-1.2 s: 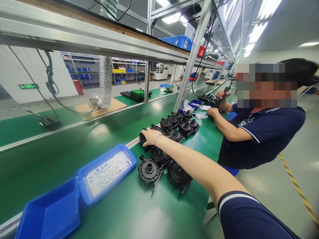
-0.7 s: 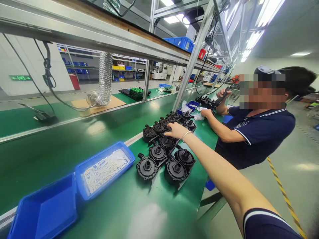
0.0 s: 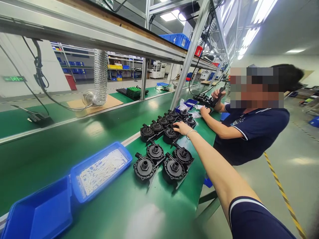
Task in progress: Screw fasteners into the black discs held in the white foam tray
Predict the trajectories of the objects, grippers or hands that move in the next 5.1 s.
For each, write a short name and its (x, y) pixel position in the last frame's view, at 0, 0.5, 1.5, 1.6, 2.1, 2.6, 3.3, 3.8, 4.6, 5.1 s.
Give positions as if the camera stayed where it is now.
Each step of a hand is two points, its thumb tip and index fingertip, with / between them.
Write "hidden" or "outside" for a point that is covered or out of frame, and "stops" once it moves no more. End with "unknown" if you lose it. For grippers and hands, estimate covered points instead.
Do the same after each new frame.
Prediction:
black round pump housing: (145, 168) (145, 168) (145, 168) (145, 168) (145, 168) (145, 168) (145, 170) (181, 160) (185, 146) (185, 146)
black round pump housing: (155, 153) (155, 153) (155, 153) (155, 153) (154, 151) (187, 147) (191, 140) (191, 140) hidden hidden
black round pump housing: (174, 169) (174, 170) (194, 135) (194, 134) (196, 134) (196, 134) (196, 134) (196, 134) hidden hidden
black round pump housing: (183, 155) (182, 156) (199, 128) (198, 128) (202, 129) (202, 129) (202, 129) (202, 129) hidden hidden
left hand: (162, 211)/(159, 222) (164, 213)/(160, 224) (163, 210)/(158, 222) (163, 210)/(158, 222) (164, 212)/(159, 224) (164, 212)/(160, 223) (160, 211)/(158, 223) (161, 212)/(157, 226) (155, 237)/outside unknown
right hand: (173, 129)/(173, 124) (174, 171)/(180, 149) (195, 131)/(197, 127) (195, 130)/(199, 126) (150, 158)/(150, 149) (186, 147)/(185, 142) (146, 181)/(149, 155) (179, 167)/(183, 151) outside unknown

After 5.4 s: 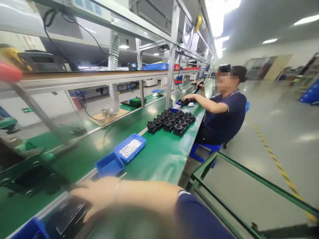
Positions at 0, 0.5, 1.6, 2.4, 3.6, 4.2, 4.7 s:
dark square metal press plate: (67, 214) (73, 206) (75, 206) outside hidden hidden hidden
left hand: (146, 181)/(146, 187) outside outside outside unknown
right hand: (81, 223)/(73, 197) (78, 223)/(71, 199) (85, 211)/(69, 199) outside unknown

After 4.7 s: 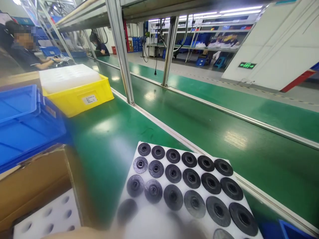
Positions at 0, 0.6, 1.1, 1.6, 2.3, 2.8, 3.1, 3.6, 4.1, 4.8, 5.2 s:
small metal screwdriver: hidden (188, 164) (177, 170) (178, 168) (201, 150) (193, 165) (174, 160) (157, 158) (158, 157) (157, 160) (171, 141)
left hand: outside (182, 174)/(176, 172) (167, 153)/(171, 155) (159, 144)/(161, 149) (171, 158)/(164, 162) (173, 172)/(170, 167) (166, 166)/(165, 162) (161, 170)/(155, 167) (150, 153)/(151, 153) (143, 144)/(147, 140) (144, 141)/(145, 148)

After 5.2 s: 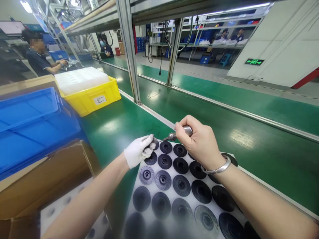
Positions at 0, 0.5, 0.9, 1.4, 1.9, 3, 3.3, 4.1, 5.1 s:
small metal screwdriver: (179, 133) (167, 138) (151, 145) (145, 152) (147, 145) (231, 177) (223, 191) (189, 174) (183, 177)
left hand: (154, 135)/(155, 142) (156, 140)/(154, 147) (150, 149)/(145, 157) (140, 143)/(142, 141) (140, 141)/(142, 142) (190, 183)/(180, 181) (197, 194)/(193, 192) unknown
right hand: (177, 126)/(181, 134) (164, 132)/(167, 137) (149, 145)/(153, 146) (145, 150)/(149, 151) (145, 147)/(150, 147) (226, 165)/(232, 176) (219, 182)/(222, 188) (188, 173)/(192, 175) (183, 177)/(186, 179)

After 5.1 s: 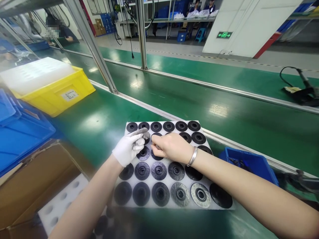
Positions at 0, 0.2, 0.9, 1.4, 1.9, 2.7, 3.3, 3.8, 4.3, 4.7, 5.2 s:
small metal screwdriver: (155, 145) (153, 143) (170, 132) (170, 138) (168, 154) (156, 163) (154, 171) (174, 165) (171, 190) (166, 189) (161, 190)
left hand: (143, 135)/(146, 130) (141, 130)/(144, 131) (150, 136)/(149, 142) (150, 136)/(149, 145) (160, 164)/(161, 164) (155, 170)/(156, 173) (139, 153)/(143, 156) (154, 179)/(152, 178) (164, 190)/(155, 185) (165, 193)/(155, 188) (142, 177)/(144, 172)
right hand: (154, 144)/(158, 146) (153, 145)/(156, 147) (167, 125)/(172, 131) (168, 131)/(170, 137) (163, 150)/(166, 153) (153, 162)/(159, 162) (152, 168)/(157, 170) (169, 158)/(174, 164) (165, 184)/(170, 188) (161, 188)/(167, 190) (158, 189)/(164, 190)

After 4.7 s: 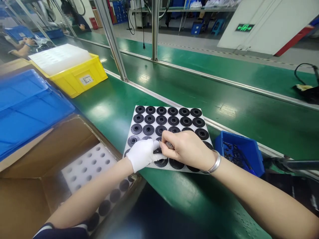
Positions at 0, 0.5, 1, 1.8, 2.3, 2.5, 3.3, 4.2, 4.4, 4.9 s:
small metal screwdriver: (167, 144) (163, 149) (156, 157) (160, 124) (154, 119) (151, 116) (145, 124) (138, 116) (135, 119) (132, 119)
left hand: (165, 155)/(158, 152) (149, 140)/(150, 139) (138, 134)/(141, 133) (141, 128)/(143, 136) unknown
right hand: (164, 142)/(168, 146) (161, 147)/(165, 150) (156, 154)/(161, 159) (159, 116)/(162, 124) (150, 114)/(154, 119) (148, 113)/(151, 116) (144, 122)/(147, 124) (134, 113)/(138, 117) (132, 115)/(136, 118) (130, 117)/(134, 119)

